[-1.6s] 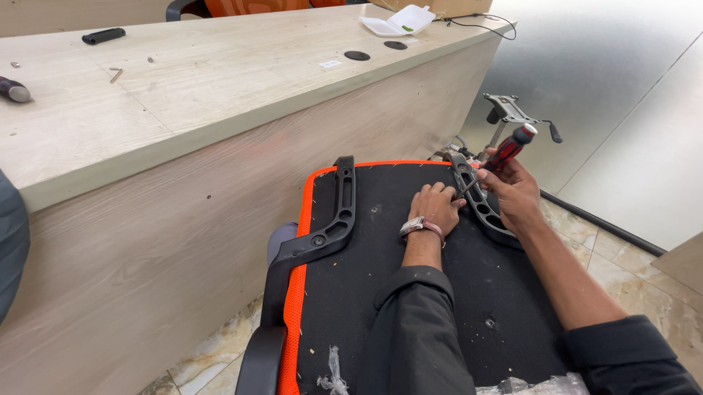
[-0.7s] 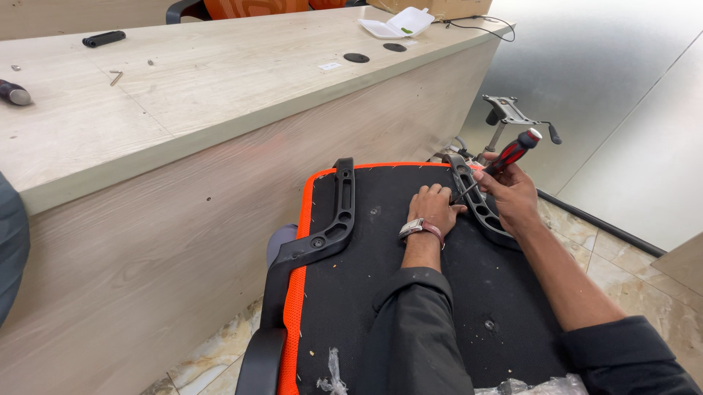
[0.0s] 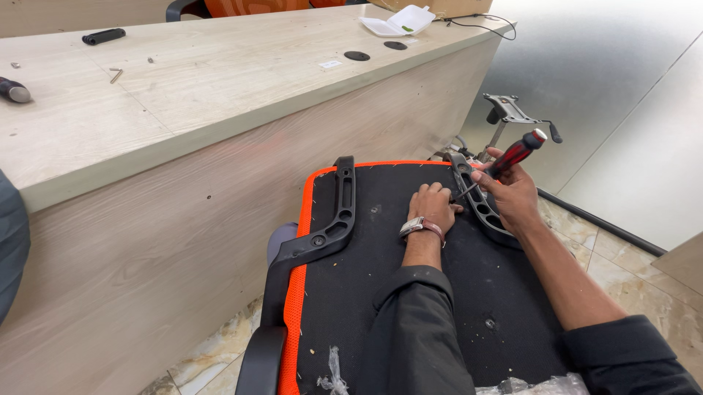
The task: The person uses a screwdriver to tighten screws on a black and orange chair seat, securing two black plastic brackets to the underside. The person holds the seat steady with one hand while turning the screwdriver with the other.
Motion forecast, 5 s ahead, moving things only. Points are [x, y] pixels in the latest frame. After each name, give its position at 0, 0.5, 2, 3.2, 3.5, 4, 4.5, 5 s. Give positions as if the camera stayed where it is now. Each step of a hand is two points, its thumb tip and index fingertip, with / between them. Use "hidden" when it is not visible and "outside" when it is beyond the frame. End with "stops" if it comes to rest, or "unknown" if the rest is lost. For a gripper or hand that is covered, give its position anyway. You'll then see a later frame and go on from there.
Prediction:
red and black screwdriver: [505, 160] [506, 159] [498, 157] [499, 154] [497, 153] [496, 150] stops
right hand: [476, 175]/[487, 153] [482, 168]/[489, 154] [476, 172]/[484, 152] [484, 167]/[489, 149] stops

